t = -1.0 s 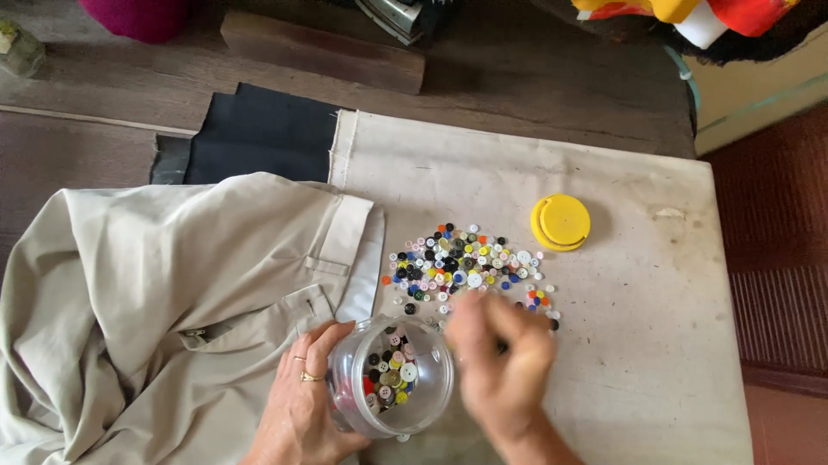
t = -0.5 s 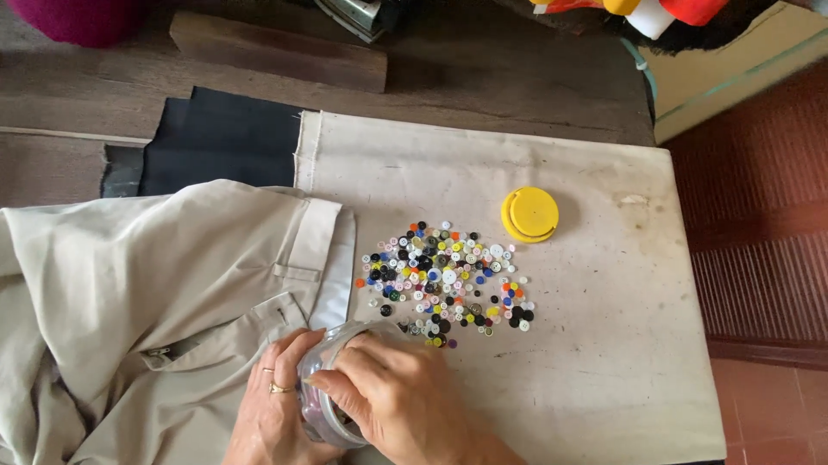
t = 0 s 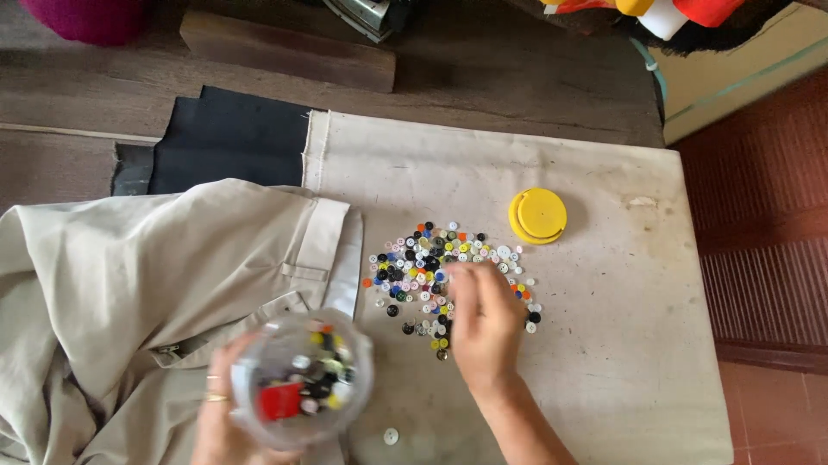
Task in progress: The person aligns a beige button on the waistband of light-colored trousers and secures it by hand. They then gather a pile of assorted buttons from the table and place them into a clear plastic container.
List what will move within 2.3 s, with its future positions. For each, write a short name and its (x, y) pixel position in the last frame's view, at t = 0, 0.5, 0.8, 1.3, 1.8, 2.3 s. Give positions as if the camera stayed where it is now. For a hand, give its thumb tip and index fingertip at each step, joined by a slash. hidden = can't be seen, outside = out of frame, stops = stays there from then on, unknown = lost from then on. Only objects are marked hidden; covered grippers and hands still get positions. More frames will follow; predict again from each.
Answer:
clear plastic container: (303, 380) (260, 362) (307, 364) (379, 366) (371, 358) (372, 357)
pile of assorted buttons: (442, 276) (465, 279) (477, 278) (475, 287) (480, 280) (484, 278)
left hand: (258, 342)/(283, 341) (291, 415)/(210, 333) (314, 422)/(261, 326) (363, 424)/(333, 317) (357, 416)/(331, 313) (362, 414)/(330, 314)
right hand: (454, 286)/(440, 291) (358, 269)/(374, 236) (397, 264)/(394, 243) (419, 242)/(413, 216) (397, 288)/(417, 243) (423, 256)/(425, 258)

